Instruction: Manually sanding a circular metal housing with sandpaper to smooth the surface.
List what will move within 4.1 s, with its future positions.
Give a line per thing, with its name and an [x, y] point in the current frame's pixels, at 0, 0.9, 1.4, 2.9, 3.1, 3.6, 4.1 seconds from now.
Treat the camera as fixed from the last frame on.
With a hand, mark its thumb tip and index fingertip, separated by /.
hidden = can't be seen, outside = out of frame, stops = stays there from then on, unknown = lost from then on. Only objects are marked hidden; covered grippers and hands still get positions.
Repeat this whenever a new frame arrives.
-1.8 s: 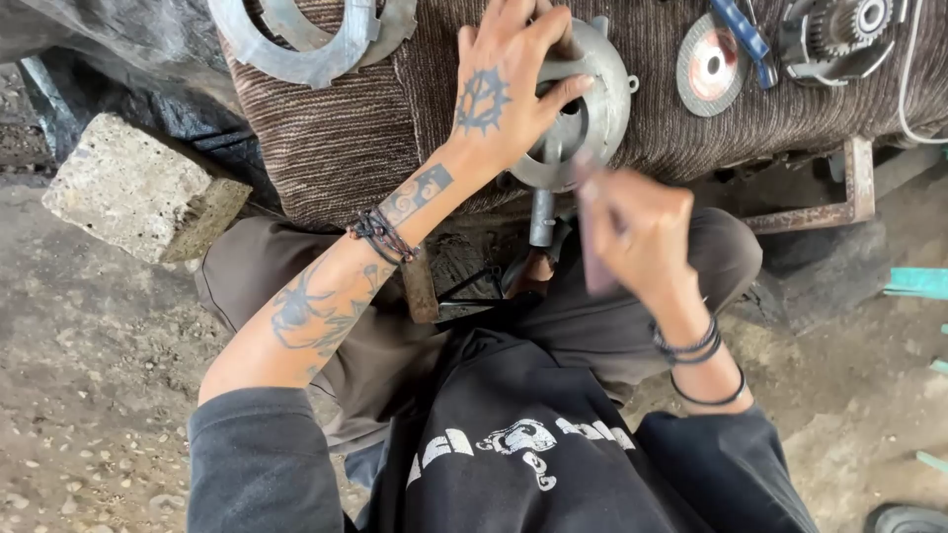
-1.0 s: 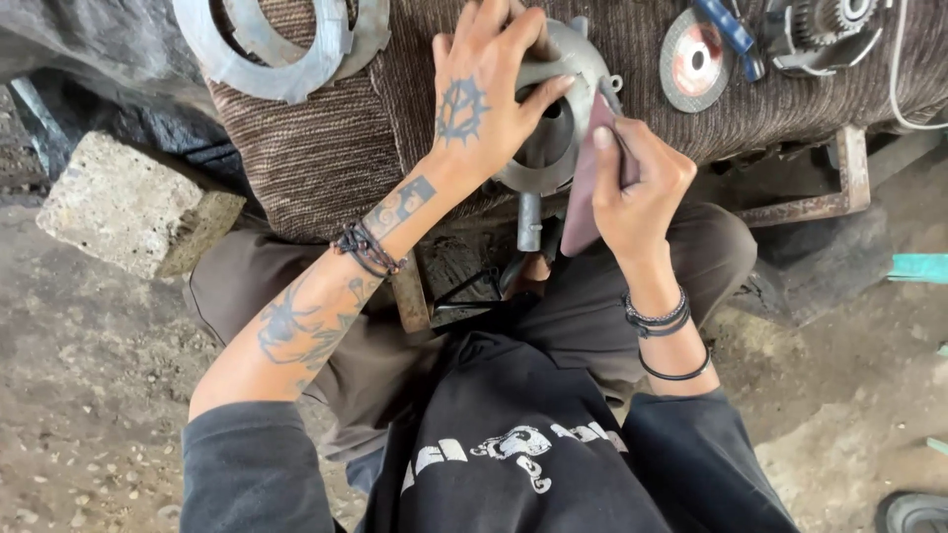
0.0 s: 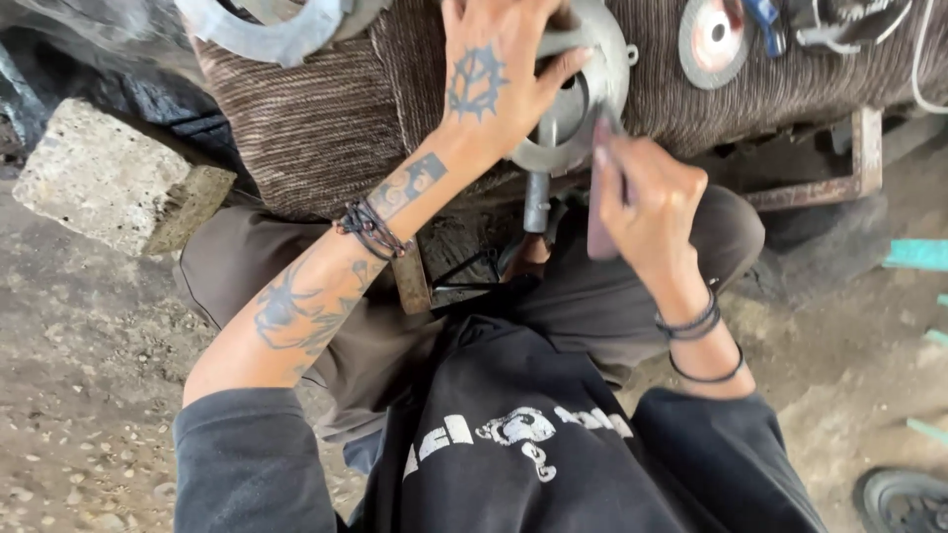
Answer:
folded maroon sandpaper: [604, 190] [585, 220] [583, 228] [627, 238] [617, 191] [621, 188] [677, 160]
right hand: [596, 166]/[596, 177] [582, 179]/[574, 177] [577, 188]/[571, 187] [613, 202]/[601, 197] [608, 175]/[591, 151] [596, 162]/[589, 156] [652, 125]/[652, 99]

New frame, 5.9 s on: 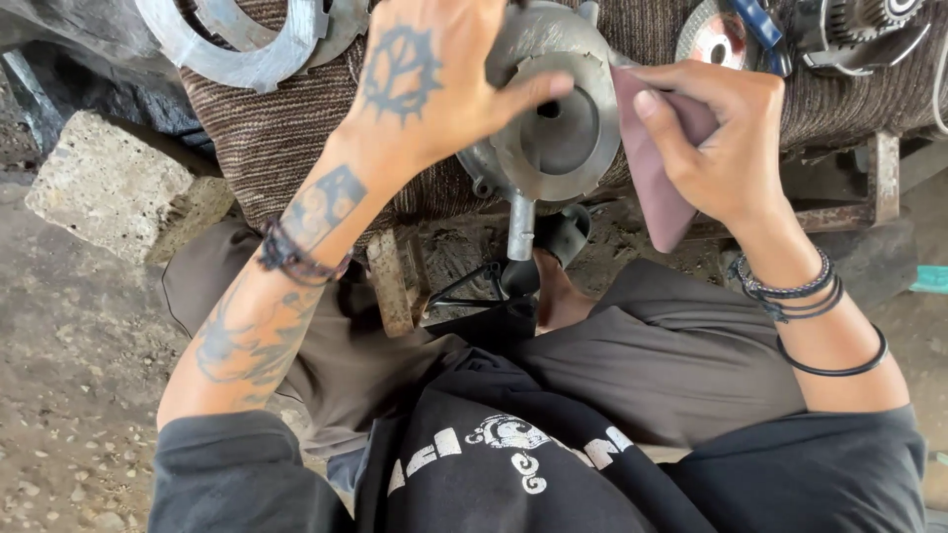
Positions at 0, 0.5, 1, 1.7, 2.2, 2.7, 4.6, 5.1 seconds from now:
folded maroon sandpaper: [659, 155] [657, 156] [606, 161] [579, 213] [574, 217] [613, 161] [575, 193] [574, 199]
flat metal ring with tabs: [554, 126] [528, 117] [525, 121] [524, 123] [522, 128] [519, 128] [527, 128] [529, 131]
left hand: [578, 102]/[491, 16] [523, 71]/[535, 37] [555, 58]/outside [556, 72]/[510, 34] [552, 78]/[512, 35] [565, 80]/[504, 38] [552, 68]/[511, 36] [560, 72]/[508, 41]
right hand: [644, 92]/[630, 75] [622, 120]/[623, 78] [587, 126]/[577, 105] [580, 184]/[567, 183] [565, 179]/[554, 173] [602, 102]/[601, 108] [574, 125]/[583, 134] [568, 134]/[580, 142]

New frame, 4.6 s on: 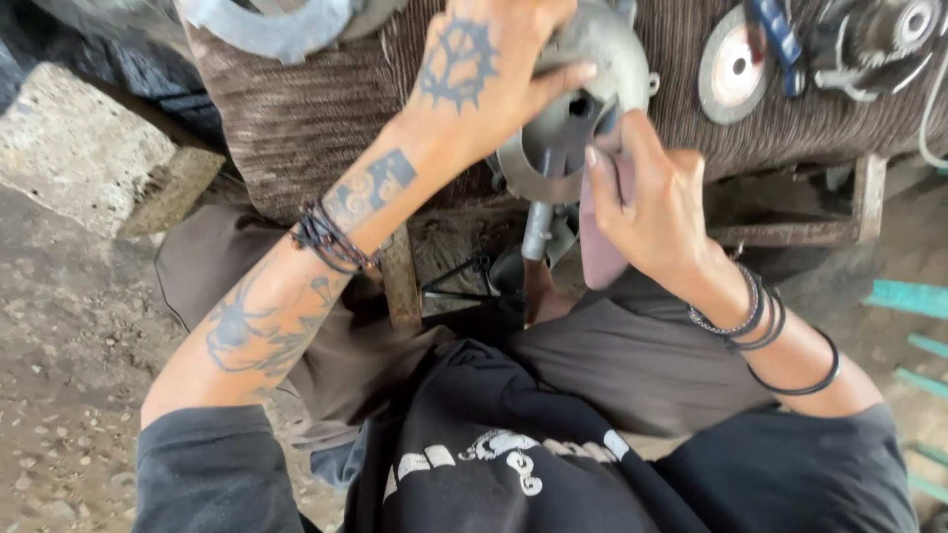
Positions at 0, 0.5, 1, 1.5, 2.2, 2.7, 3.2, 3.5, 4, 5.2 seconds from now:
folded maroon sandpaper: [604, 200] [603, 206] [616, 195] [621, 180] [640, 148] [616, 172] [612, 177] [619, 199] [753, 138] [672, 126]
flat metal ring with tabs: [560, 130] [561, 133] [571, 111] [572, 104] [586, 83] [587, 74] [587, 75] [586, 87] [604, 89] [570, 122]
left hand: [592, 73]/[555, 36] [599, 77]/[550, 40] [600, 57]/[555, 17] [580, 39]/outside [587, 21]/[546, 6] [586, 23]/outside [593, 27]/outside [600, 37]/[542, 18] [598, 27]/[577, 25] [575, 56]/[581, 36]
right hand: [611, 132]/[619, 142] [604, 140]/[615, 150] [611, 140]/[615, 152] [616, 122]/[620, 132] [632, 97]/[631, 103] [616, 110]/[626, 120] [618, 111]/[624, 120] [621, 113]/[617, 111] [769, 60]/[773, 75] [662, 72]/[678, 88]

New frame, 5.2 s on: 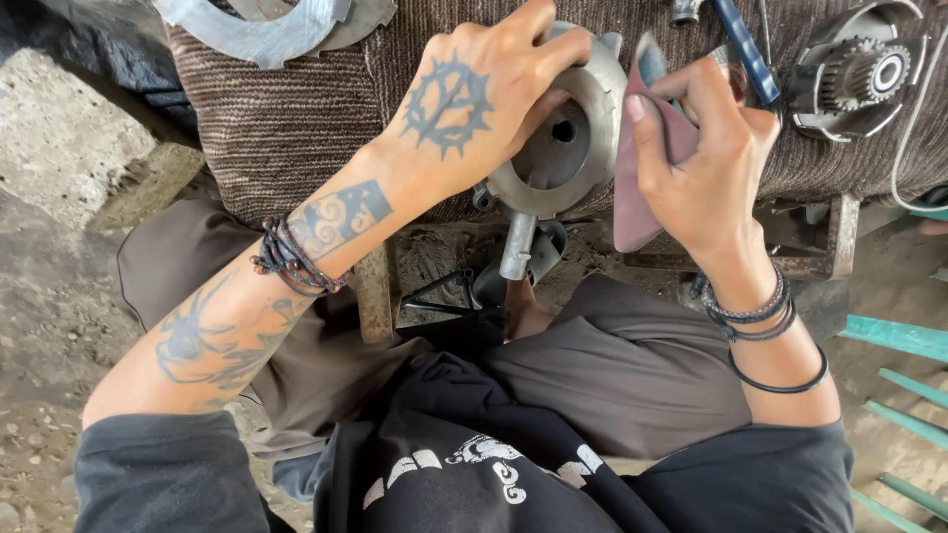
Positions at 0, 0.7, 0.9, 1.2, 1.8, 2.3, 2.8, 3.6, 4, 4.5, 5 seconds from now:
folded maroon sandpaper: [649, 151] [590, 203] [574, 225] [590, 222] [605, 209] [592, 224] [591, 244] [609, 215] [608, 230] [634, 178] [600, 234]
left hand: [556, 76]/[560, 57] [557, 95]/[554, 39] [560, 90]/[546, 53] [562, 94]/[546, 57] [563, 86]/[562, 26] [563, 90]/[550, 59] [562, 90]/[551, 59] [565, 88]/[553, 58] [563, 96]/[554, 66] [569, 86]/[557, 62] [565, 89]/[555, 49]
right hand: [641, 97]/[656, 114] [593, 136]/[607, 153] [581, 159]/[593, 170] [601, 152]/[606, 161] [595, 160]/[596, 162] [589, 173]/[602, 191] [597, 188]/[602, 196] [598, 166]/[608, 179] [605, 169]/[609, 173] [632, 121]/[636, 132] [607, 162]/[615, 184]

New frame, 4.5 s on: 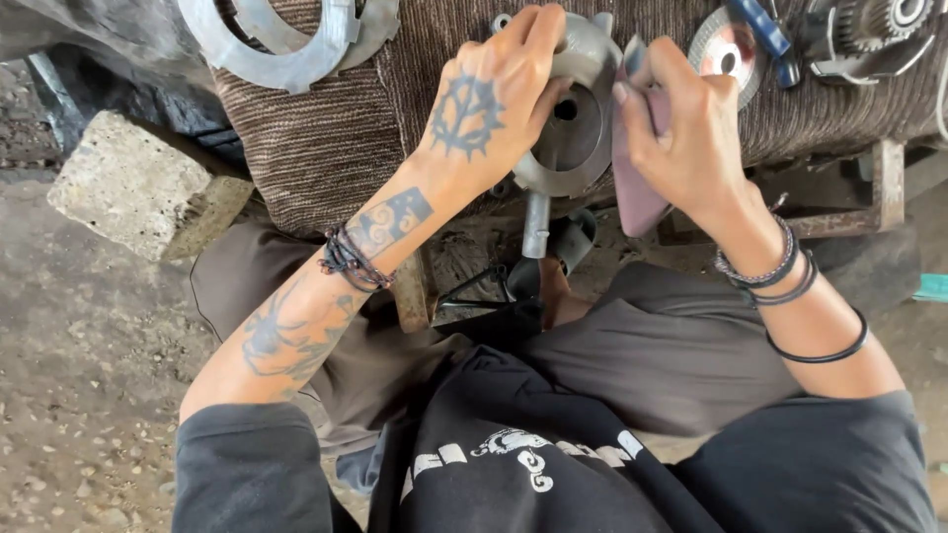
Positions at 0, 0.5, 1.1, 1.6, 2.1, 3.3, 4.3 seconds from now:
folded maroon sandpaper: [640, 145] [611, 203] [613, 184] [625, 150] [622, 197] [600, 169] [599, 169]
left hand: [564, 66]/[548, 45] [561, 70]/[545, 34] [563, 71]/[550, 19] [566, 66]/outside [566, 62]/outside [557, 62]/[493, 87] [560, 65]/[495, 85]
right hand: [630, 91]/[635, 101] [610, 133]/[620, 153] [624, 113]/[638, 138] [630, 92]/[640, 116] [625, 130]/[637, 148] [610, 98]/[620, 118] [600, 109]/[607, 120]

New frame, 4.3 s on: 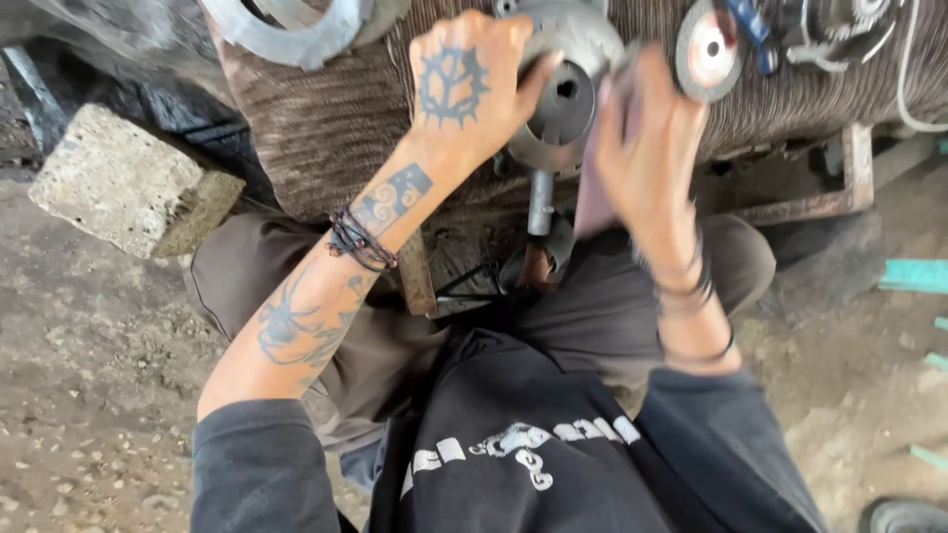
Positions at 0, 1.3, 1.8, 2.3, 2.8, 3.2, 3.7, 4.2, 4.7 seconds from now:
folded maroon sandpaper: [604, 148] [597, 202] [594, 189] [617, 177] [622, 146] [626, 131] [639, 154] [631, 129] [651, 163]
left hand: [566, 48]/[503, 70] [565, 46]/[500, 76] [562, 48]/[502, 72] [558, 54]/[503, 68] [558, 41]/outside [553, 36]/outside [581, 53]/[549, 19] [574, 51]/[549, 29] [588, 64]/[555, 26]
right hand: [605, 90]/[611, 101] [588, 141]/[603, 157] [597, 127]/[600, 142] [616, 127]/[612, 132] [593, 82]/[593, 83] [601, 72]/[600, 81] [614, 89]/[615, 102] [605, 65]/[609, 80] [620, 100]/[622, 112]

